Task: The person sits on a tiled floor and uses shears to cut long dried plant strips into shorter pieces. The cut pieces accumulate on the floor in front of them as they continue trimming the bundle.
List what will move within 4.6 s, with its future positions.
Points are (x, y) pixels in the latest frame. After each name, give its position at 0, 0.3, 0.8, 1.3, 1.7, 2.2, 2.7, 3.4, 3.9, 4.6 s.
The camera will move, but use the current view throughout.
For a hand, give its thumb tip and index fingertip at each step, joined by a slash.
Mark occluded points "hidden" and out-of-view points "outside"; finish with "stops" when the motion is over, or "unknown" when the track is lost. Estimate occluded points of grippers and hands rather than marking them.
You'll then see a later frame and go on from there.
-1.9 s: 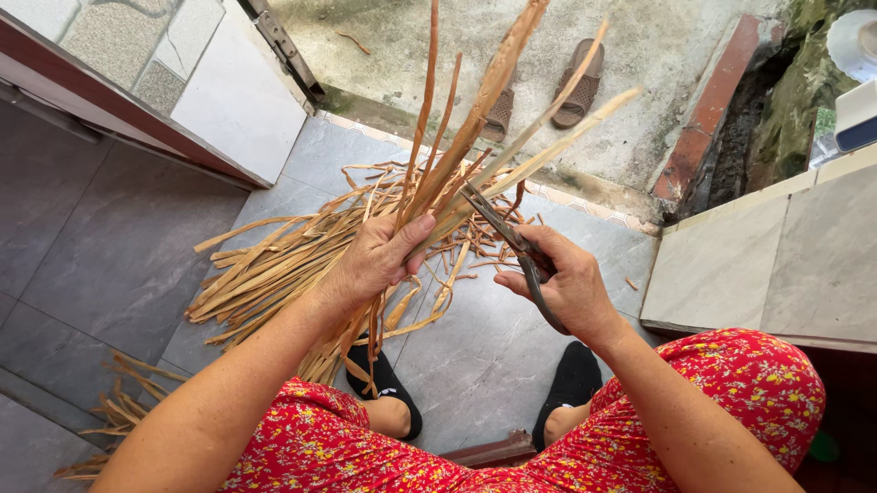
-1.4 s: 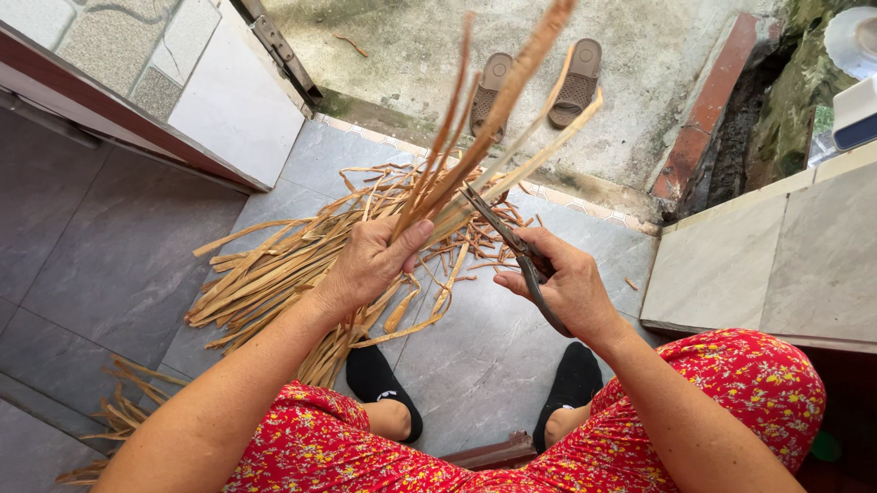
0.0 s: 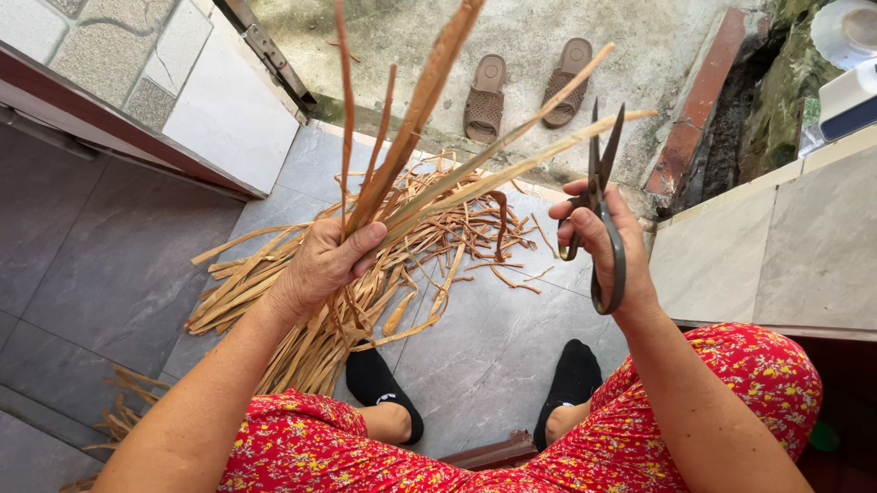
black metal shears: (596, 208) (596, 211) (591, 215) (542, 237) (563, 225) (557, 235) (505, 253) (518, 262) (494, 269) (489, 271)
small bundle of dried plant strips: (367, 222) (361, 220) (352, 217) (351, 218) (370, 239) (336, 213) (347, 219) (353, 215) (382, 224) (398, 245)
left hand: (379, 225)/(371, 258) (378, 224)/(370, 254) (363, 221)/(360, 249) (362, 222)/(360, 249) (380, 248)/(366, 275) (344, 215)/(370, 225) (360, 224)/(389, 235) (361, 213)/(359, 251) (380, 214)/(374, 262) (417, 249)/(421, 231)
right hand: (578, 211)/(574, 191) (568, 220)/(571, 206) (563, 227)/(564, 202) (533, 245)/(519, 233) (544, 237)/(539, 221) (543, 240)/(531, 231) (503, 265)/(481, 247) (498, 268)/(495, 265) (467, 291)/(473, 255) (466, 291)/(487, 243)

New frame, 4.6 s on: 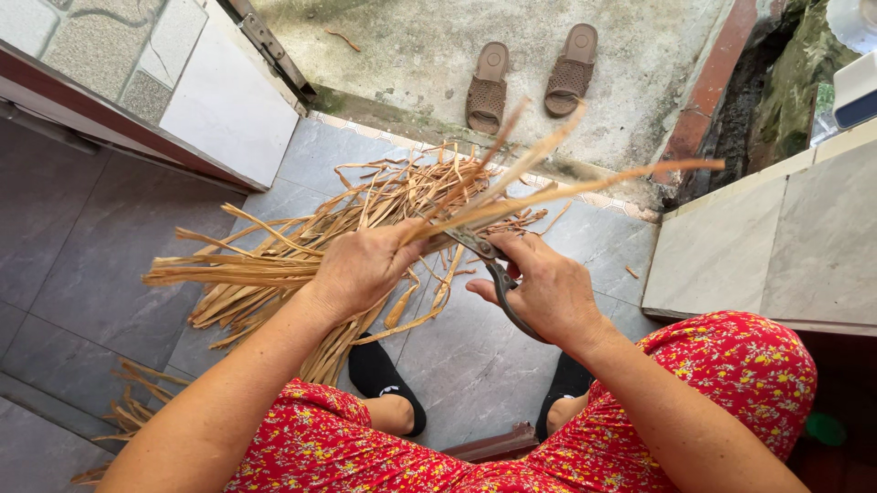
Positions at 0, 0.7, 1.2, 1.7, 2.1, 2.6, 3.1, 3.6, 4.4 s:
black metal shears: (496, 268) (497, 274) (528, 248) (532, 251) (549, 237) (566, 232) (573, 226) (585, 216) (588, 227)
small bundle of dried plant strips: (404, 241) (403, 234) (397, 242) (398, 235) (385, 232) (388, 238) (384, 236) (385, 245) (377, 228)
left hand: (423, 245)/(427, 227) (416, 234)/(410, 241) (425, 246)/(420, 220) (412, 233)/(410, 232) (387, 225)/(382, 247) (395, 236)/(389, 261) (385, 237)/(392, 233) (385, 252)/(391, 245) (372, 234)/(379, 222)
right hand: (472, 288)/(493, 240) (480, 305)/(495, 264) (497, 275)/(517, 231) (501, 276)/(515, 238) (523, 254)/(525, 226) (531, 257)/(538, 226) (547, 237)/(547, 212) (553, 229)/(560, 203) (554, 238)/(558, 215)

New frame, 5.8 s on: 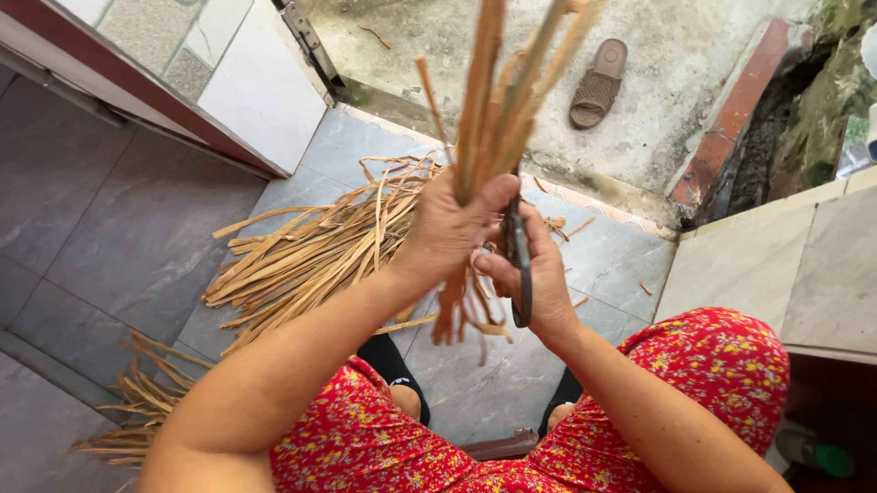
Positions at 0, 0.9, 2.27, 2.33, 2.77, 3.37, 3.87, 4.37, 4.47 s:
black metal shears: (517, 246) (578, 229) (603, 210) (609, 207) (632, 191) (620, 186) (609, 193) (592, 174) (586, 172)
small bundle of dried plant strips: (476, 171) (559, 196) (239, 479) (238, 475) (197, 449) hidden hidden hidden hidden
bundle of dried plant strips with curled tips: hidden hidden hidden hidden hidden (304, 222) (304, 246) (272, 268) (246, 269)
left hand: (509, 179)/(505, 196) (531, 295)/(534, 271) (294, 470)/outside (302, 464)/outside (268, 372)/(230, 372) (309, 249)/(291, 205) (317, 248)/(317, 224) (309, 259)/(295, 242) (293, 256)/(278, 239)
right hand: (480, 260)/(498, 218) (548, 201)/(555, 174) (598, 163)/(602, 167) (598, 165)/(602, 166) (607, 178)/(611, 167) (602, 191)/(602, 177) (588, 198)/(590, 182) (570, 183)/(569, 159) (564, 181)/(561, 157)

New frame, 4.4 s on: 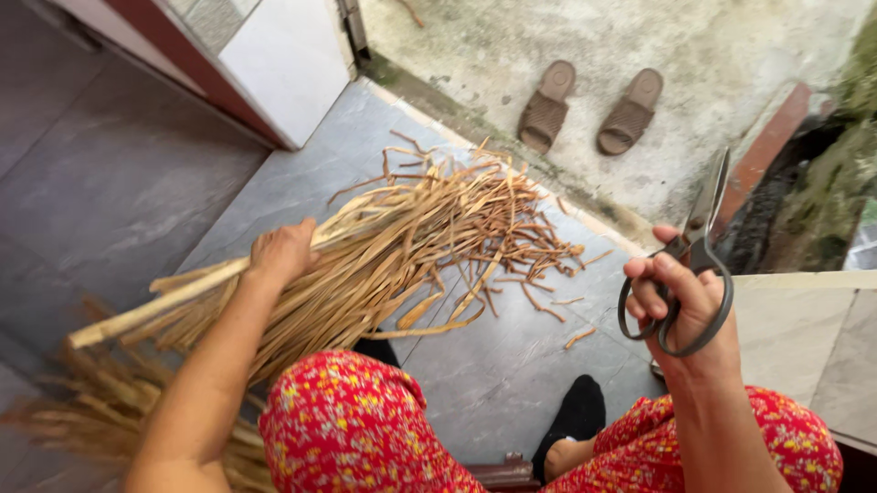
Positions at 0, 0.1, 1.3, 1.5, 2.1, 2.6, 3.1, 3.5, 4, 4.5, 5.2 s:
black metal shears: (689, 257) (687, 255) (684, 261) (723, 261) (689, 270) (657, 266) (652, 269) (676, 291) (650, 284) (650, 327) (642, 349)
bundle of dried plant strips with curled tips: (274, 260) (250, 261) (336, 190) (483, 215) (617, 252) (604, 242) (590, 244) (603, 214) (574, 213) (464, 157) (450, 135)
left hand: (317, 256)/(304, 235) (306, 255)/(292, 233) (389, 174)/(373, 150) (522, 228)/(514, 191) (643, 282)/(639, 236) (621, 269)/(602, 239) (612, 265)/(610, 240) (653, 175)/(627, 165) (616, 172)/(607, 163) (460, 84)/(445, 63) (449, 77)/(419, 57)
right hand: (665, 262)/(661, 233) (662, 260)/(657, 230) (647, 264)/(660, 252) (680, 259)/(695, 245) (666, 263)/(662, 242) (621, 280)/(639, 240) (619, 282)/(632, 245) (620, 308)/(654, 270) (617, 292)/(630, 263) (613, 351)/(627, 335) (593, 355)/(615, 335)

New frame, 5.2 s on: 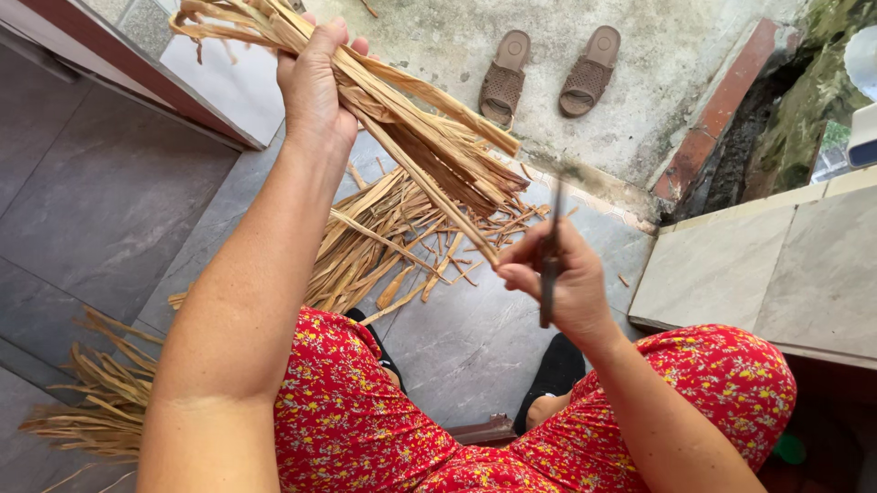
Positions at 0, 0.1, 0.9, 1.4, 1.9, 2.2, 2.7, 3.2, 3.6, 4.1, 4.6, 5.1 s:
black metal shears: (552, 253) (535, 255) (592, 222) (567, 230) (540, 252) (517, 257) (514, 246) (517, 250) (573, 209) (499, 255) (463, 312) (505, 275)
bundle of dried plant strips with curled tips: (359, 85) (367, 89) (440, 122) (452, 132) (448, 131) (435, 123) (457, 138) (437, 124) (433, 135) (471, 191) (426, 186) (406, 176)
left hand: (338, 25)/(316, 14) (346, 22)/(324, 14) (449, 62)/(438, 13) (463, 71)/(462, 17) (455, 61)/(457, 13) (439, 52)/(441, 10) (466, 67)/(468, 23) (446, 49)/(451, 10) (456, 86)/(450, 56) (486, 120)/(482, 123) (440, 105)/(453, 104) (431, 153)/(434, 154)
right hand: (509, 266)/(527, 244) (495, 270)/(516, 250) (535, 233)/(569, 210) (523, 239)/(549, 225) (503, 260)/(522, 248) (491, 275)/(510, 256) (488, 259)/(510, 241) (486, 270)/(505, 253) (531, 225)/(541, 204) (463, 275)/(474, 255) (441, 337)/(446, 314) (480, 302)/(496, 261)

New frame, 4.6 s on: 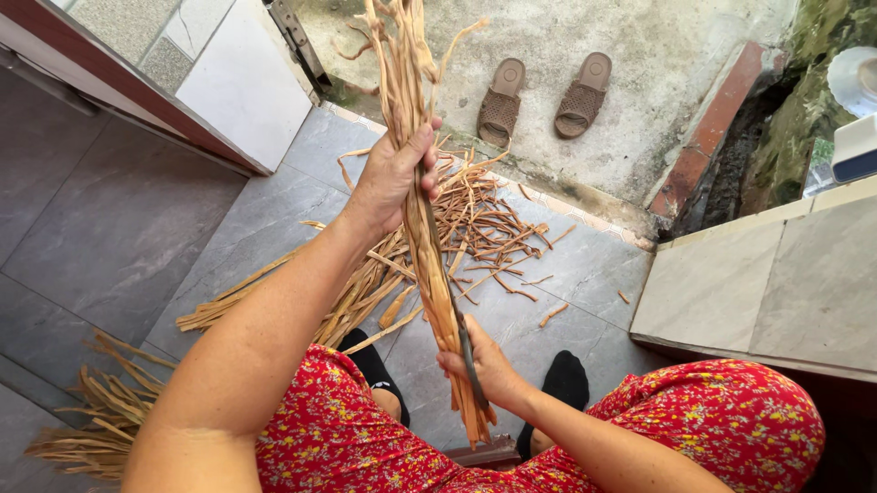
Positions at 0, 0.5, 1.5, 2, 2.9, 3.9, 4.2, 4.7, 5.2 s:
black metal shears: (460, 329) (500, 291) (507, 279) (506, 280) (508, 286) (509, 284) (506, 291) (503, 294) (498, 298)
bundle of dried plant strips with curled tips: (418, 205) (398, 197) (443, 215) (442, 216) (436, 225) (426, 211) (435, 218) (438, 218) (443, 217)
left hand: (427, 128)/(442, 127) (420, 174)/(425, 175) (469, 236)/(459, 206) (463, 234)/(447, 211) (440, 236)/(461, 205) (445, 219)/(454, 189) (454, 228)/(463, 198) (451, 234)/(464, 197) (453, 238)/(469, 199)
right hand: (439, 354)/(443, 331) (475, 318)/(491, 277) (489, 309)/(506, 261) (489, 310)/(505, 261) (492, 311)/(505, 268) (490, 313)/(505, 272) (484, 316)/(497, 274) (479, 324)/(488, 281) (475, 330)/(486, 291)

